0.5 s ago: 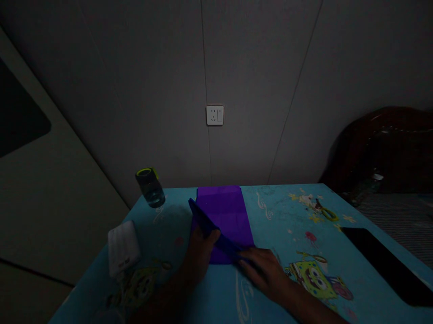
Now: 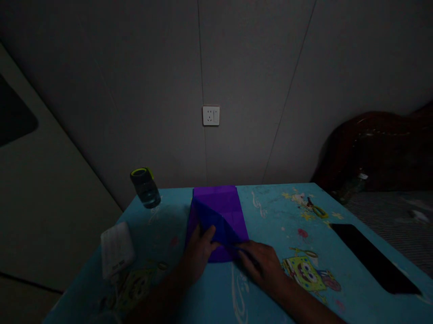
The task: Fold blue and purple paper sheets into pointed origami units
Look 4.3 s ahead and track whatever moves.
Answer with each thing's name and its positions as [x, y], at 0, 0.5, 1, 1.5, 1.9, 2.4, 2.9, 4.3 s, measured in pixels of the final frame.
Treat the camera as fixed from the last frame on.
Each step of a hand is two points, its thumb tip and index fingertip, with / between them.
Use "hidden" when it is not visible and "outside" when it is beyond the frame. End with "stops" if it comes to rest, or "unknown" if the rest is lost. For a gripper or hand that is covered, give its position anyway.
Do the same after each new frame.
blue origami paper boat: [216, 227] [214, 237] [219, 230] [303, 199] [302, 197] [296, 198] stops
purple origami paper sheet: [221, 205] [221, 205] [221, 205] [221, 205] [221, 205] [221, 205] [221, 205] [229, 216]
left hand: [213, 226]/[213, 216] [220, 230]/[208, 211] [212, 225]/[212, 211] [208, 227]/[210, 223] [204, 226]/[205, 222] [201, 223]/[202, 217] [200, 221]/[198, 214] [201, 229]/[203, 219]
right hand: [240, 254]/[234, 249] [228, 282]/[225, 271] [243, 260]/[240, 254] [312, 217]/[308, 215] [311, 219]/[310, 209] [301, 234]/[293, 219] [245, 217]/[244, 219] [250, 212]/[251, 216]

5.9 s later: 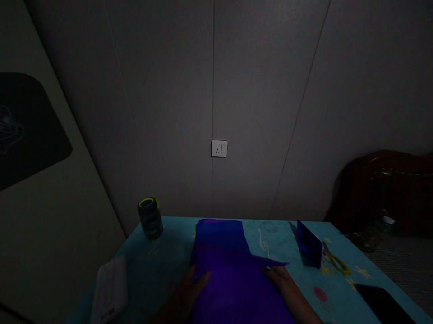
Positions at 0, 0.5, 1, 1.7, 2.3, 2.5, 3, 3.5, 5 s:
purple origami paper sheet: [235, 286] [232, 285] [233, 287] [227, 289] [226, 295] [226, 296] [225, 297] [225, 294] [234, 282]
right hand: [261, 268]/[258, 270] [264, 271]/[264, 283] [266, 257]/[259, 247] [247, 277]/[245, 268] [234, 316]/[227, 287] outside/[227, 290] outside/[230, 295] [240, 295]/[234, 293] [259, 268]/[261, 262]

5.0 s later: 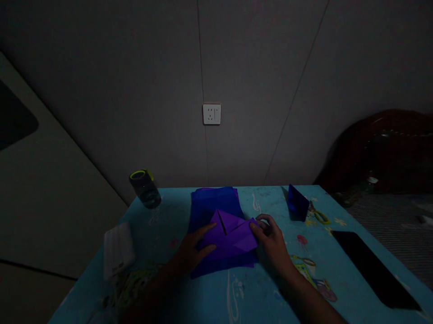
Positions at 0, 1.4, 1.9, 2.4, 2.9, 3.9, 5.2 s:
purple origami paper sheet: [229, 236] [229, 225] [228, 225] [228, 228] [229, 228] [229, 221] [225, 220]
left hand: [213, 246]/[214, 224] [206, 228]/[204, 218] [203, 227]/[204, 225] [200, 231]/[202, 226] [200, 233]/[200, 227] [206, 230]/[210, 229] [205, 231]/[208, 216]
right hand: [252, 224]/[253, 220] [252, 223]/[249, 216] [253, 228]/[251, 229] [256, 226]/[251, 223] [256, 227]/[252, 224] [257, 224]/[248, 219] [250, 229]/[245, 219]

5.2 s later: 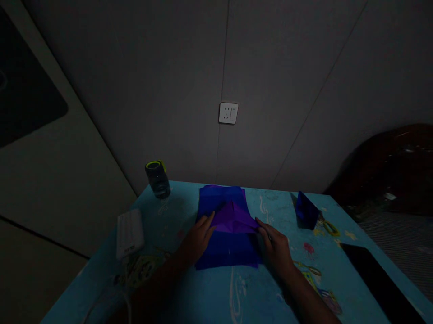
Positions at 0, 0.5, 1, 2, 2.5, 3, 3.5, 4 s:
purple origami paper sheet: [233, 219] [233, 216] [234, 218] [230, 231] [236, 240] [233, 237] [236, 232] [240, 236]
left hand: [213, 226]/[216, 212] [217, 235]/[224, 218] [234, 249]/[239, 227] [218, 230]/[222, 226] [225, 237]/[229, 237] [219, 228]/[225, 225] [220, 232]/[224, 218] [229, 246]/[233, 228]
right hand: [259, 230]/[253, 220] [242, 237]/[235, 224] [243, 232]/[231, 227] [244, 246]/[238, 231] [248, 234]/[250, 234] [247, 236]/[246, 225] [242, 239]/[238, 235] [246, 241]/[245, 236]

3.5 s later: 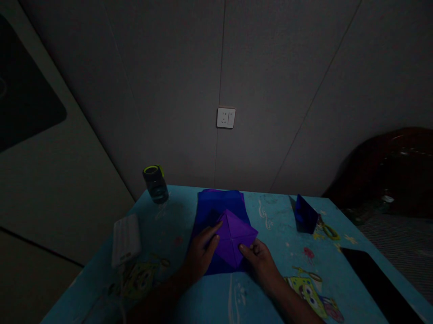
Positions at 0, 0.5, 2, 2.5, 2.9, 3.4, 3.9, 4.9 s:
purple origami paper sheet: [233, 238] [238, 241] [235, 247] [233, 251] [233, 248] [232, 260] [235, 273] [228, 237]
left hand: [218, 237]/[222, 223] [227, 252]/[231, 233] [229, 253]/[230, 244] [227, 247]/[229, 238] [224, 243]/[228, 231] [230, 257]/[225, 258] [230, 264]/[229, 254] [212, 231]/[211, 223]
right hand: [240, 245]/[236, 240] [244, 247]/[243, 241] [252, 239]/[241, 253] [245, 268]/[244, 255] [240, 250]/[235, 231] [239, 253]/[244, 269] [237, 254]/[246, 272] [251, 240]/[251, 235]

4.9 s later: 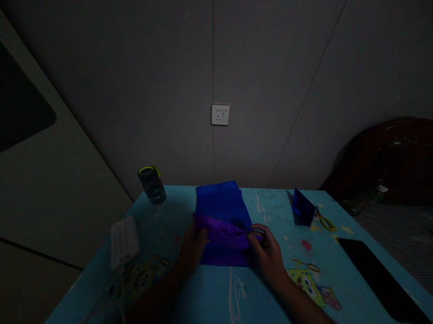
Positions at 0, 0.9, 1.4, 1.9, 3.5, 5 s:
purple origami paper sheet: [227, 233] [222, 246] [224, 247] [211, 234] [228, 249] [219, 224]
left hand: [209, 228]/[209, 221] [227, 257]/[229, 237] [223, 239]/[223, 233] [207, 220]/[206, 219] unknown
right hand: [249, 235]/[249, 230] [235, 260]/[228, 249] [232, 248]/[238, 257] [228, 251]/[223, 267] [236, 239]/[240, 217] [231, 261]/[226, 254]

